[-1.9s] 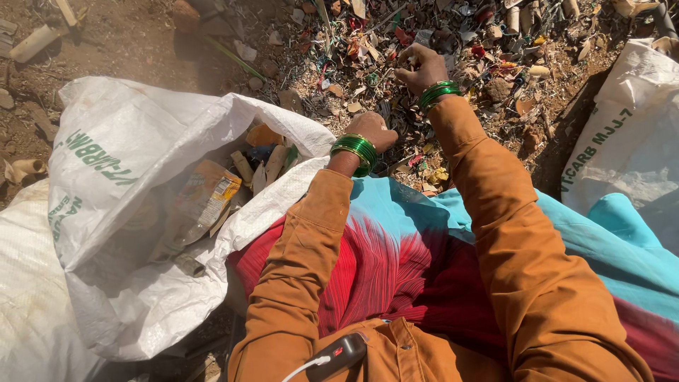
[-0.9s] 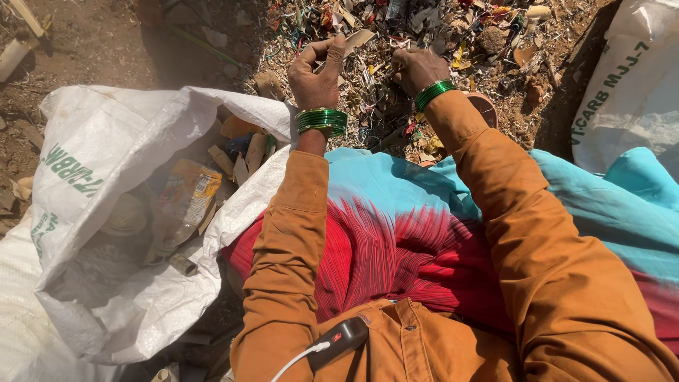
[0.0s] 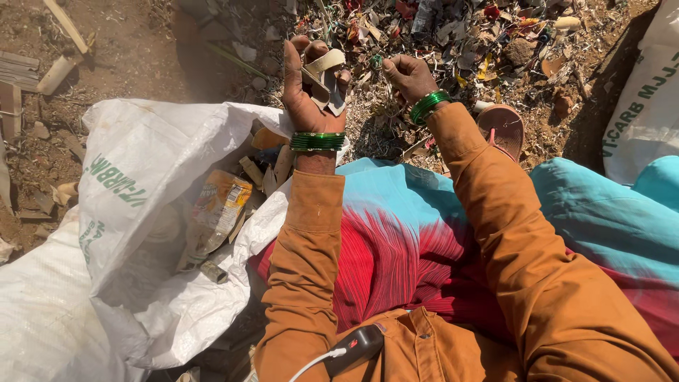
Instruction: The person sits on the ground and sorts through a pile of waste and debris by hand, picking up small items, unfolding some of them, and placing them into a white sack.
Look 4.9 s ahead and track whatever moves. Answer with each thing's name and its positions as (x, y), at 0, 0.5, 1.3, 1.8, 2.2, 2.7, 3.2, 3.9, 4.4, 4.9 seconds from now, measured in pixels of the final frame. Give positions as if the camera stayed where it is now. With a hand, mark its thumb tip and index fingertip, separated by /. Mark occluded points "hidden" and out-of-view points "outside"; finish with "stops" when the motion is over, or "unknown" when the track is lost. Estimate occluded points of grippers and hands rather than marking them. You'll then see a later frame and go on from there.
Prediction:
bunch of beige plastic strips: (326, 76) (321, 81) (324, 81) (312, 79) (307, 80) hidden hidden hidden hidden hidden
curved tan plastic shard: hidden hidden hidden outside outside (392, 68) (347, 92) hidden hidden hidden
left hand: (284, 53)/(301, 45) (287, 54)/(302, 48) (296, 58)/(308, 51) (280, 55)/(295, 55) (276, 53)/(288, 51) (261, 214)/(253, 205) (313, 172)/(305, 153) (410, 89)/(402, 71) (421, 74)/(419, 56) (416, 64)/(414, 47)
right hand: (382, 60)/(387, 74) (376, 50)/(380, 43) (393, 67)/(399, 70) outside outside (405, 80)/(408, 89) (356, 113)/(353, 98) (433, 15)/outside (491, 70)/(489, 84) (447, 83)/(468, 65)

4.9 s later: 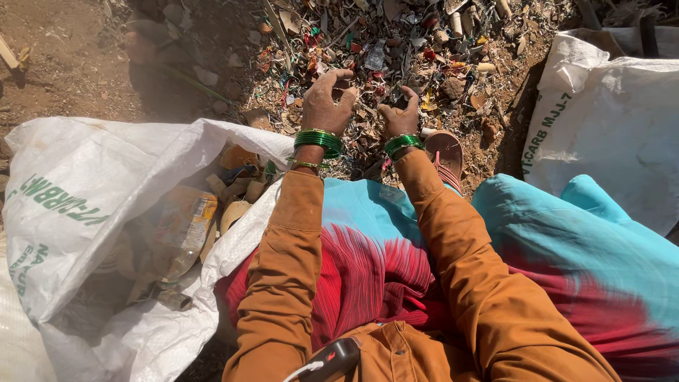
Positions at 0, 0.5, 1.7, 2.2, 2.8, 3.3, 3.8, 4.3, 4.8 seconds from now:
small tan plastic scrap: hidden (344, 87) (359, 83) (360, 83) (359, 85) (363, 82) (366, 88) stops
left hand: (351, 90)/(349, 74) (344, 84)/(341, 70) (354, 92)/(350, 78) (357, 94)/(353, 80) (357, 99)/(354, 85) (361, 102)/(357, 87) (369, 101)/(369, 94) (357, 85)/(362, 91) (356, 91)/(363, 94)
right hand: (383, 110)/(401, 95) (335, 121)/(335, 96) (423, 108)/(433, 109) (408, 106)/(421, 93) (442, 64)/(446, 79) (458, 69)/(456, 75) (408, 70)/(407, 81) (426, 53)/(427, 49) outside/(419, 12)

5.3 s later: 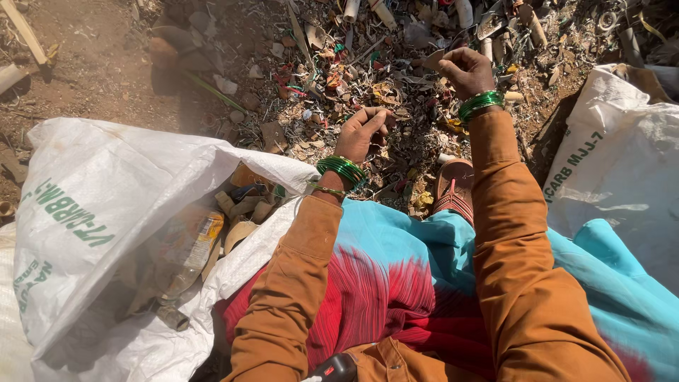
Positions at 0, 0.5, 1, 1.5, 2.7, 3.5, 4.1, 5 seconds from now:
long flat beige plastic piece: hidden hidden hidden (382, 122) (326, 94) (332, 104) (318, 107) (320, 114)
handful of grey-white plastic scraps: hidden hidden hidden hidden hidden (430, 133) (422, 112) (435, 153)
left hand: (381, 112)/(389, 114) (371, 104)/(374, 107) (371, 110)/(375, 118) (378, 111)/(365, 108) (299, 84)/(307, 68) (336, 98)/(323, 73) (324, 95)/(316, 84) (329, 100)/(312, 71)
right hand: (440, 60)/(443, 58) (461, 49)/(454, 78) (501, 22)/(497, 25) (405, 96)/(397, 95) (416, 146)/(412, 125) (445, 123)/(434, 122) (409, 123)/(413, 114) (433, 132)/(430, 132)

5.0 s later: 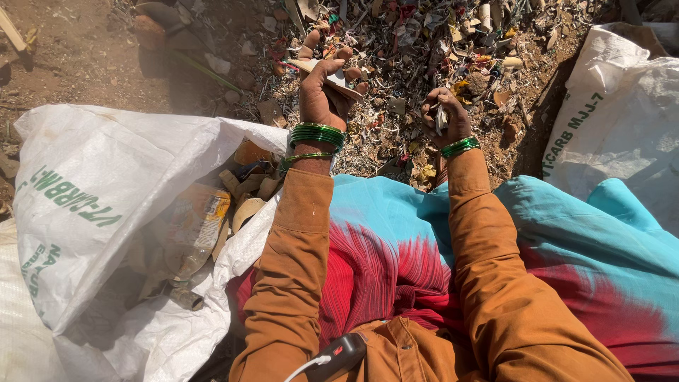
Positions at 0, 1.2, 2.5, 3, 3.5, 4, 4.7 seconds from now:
long flat beige plastic piece: (325, 79) (347, 80) (340, 83) (318, 79) (306, 81) (295, 80) (272, 83)
handful of grey-white plastic scraps: (441, 118) (407, 105) (358, 88) (334, 72) (321, 73) (310, 70) (284, 74)
left hand: (333, 62)/(314, 34) (374, 82)/(369, 73) (349, 57)/(350, 49) (322, 53)/(317, 35) (308, 51)/(305, 32) (294, 51)/(292, 30) (258, 56)/(254, 35)
right hand: (439, 95)/(436, 96) (403, 96)/(407, 90) (419, 147)/(421, 144) (358, 155)/(355, 133) (379, 127)/(379, 107) (386, 109)/(390, 79) (371, 80)/(375, 46)

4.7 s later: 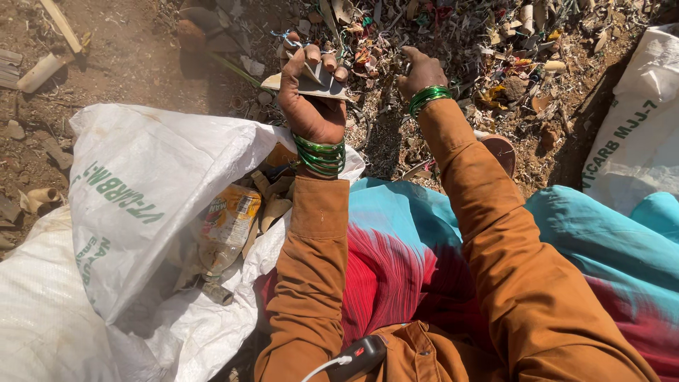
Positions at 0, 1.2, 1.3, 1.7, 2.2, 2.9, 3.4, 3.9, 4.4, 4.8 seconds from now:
long flat beige plastic piece: (308, 85) (278, 86) (276, 84) (281, 90) (279, 88) (334, 189) hidden hidden hidden hidden
handful of grey-white plastic scraps: (319, 76) (284, 75) (283, 73) (287, 79) (287, 78) hidden hidden hidden hidden hidden
small beige plastic chips: hidden (363, 64) (392, 67) hidden hidden hidden hidden hidden hidden hidden
left hand: (296, 58)/(292, 38) (252, 71)/(239, 43) (253, 70)/(238, 42) (262, 70)/(248, 46) (262, 68)/(250, 42) (351, 208)/(361, 180) (206, 207)/(182, 185) (392, 234)/(394, 208) (369, 211)/(371, 196) (391, 209)/(392, 202)
right hand: (401, 81)/(406, 47) (364, 60)/(367, 60) (393, 48)/(389, 51) (342, 8)/outside (323, 25)/(331, 12) (465, 114)/(470, 115) (248, 172)/(226, 147) (548, 155)/(557, 99) (558, 126)/(562, 65) (527, 104)/(517, 72)

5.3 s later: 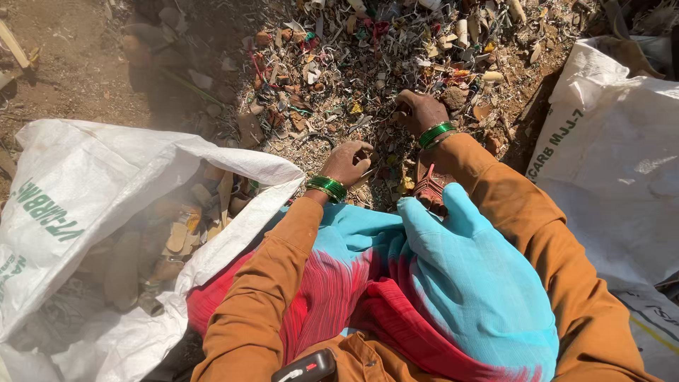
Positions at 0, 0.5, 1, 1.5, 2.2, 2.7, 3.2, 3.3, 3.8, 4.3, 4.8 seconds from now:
small white pipe fitting: hidden hidden hidden hidden hidden hidden (364, 159) (363, 161) (365, 166) (376, 154) (382, 165)
left hand: (366, 159)/(370, 147) (359, 128)/(367, 133) (356, 140)/(360, 131) (357, 147)/(359, 128) (361, 140)/(363, 134) (363, 141)/(365, 136) (366, 141)/(370, 147) (366, 141)/(371, 146) (373, 144)/(376, 145) (373, 136)/(386, 149) (394, 170)/(398, 168)
right hand: (397, 112)/(400, 100) (418, 110)/(419, 92) (432, 81)/(430, 60) (431, 117)/(427, 109) (407, 150)/(400, 128) (389, 168)/(382, 151) (489, 108)/(487, 93) (486, 111)/(482, 104) (460, 130)/(463, 115) (410, 93)/(415, 50) (433, 47)/(427, 48)

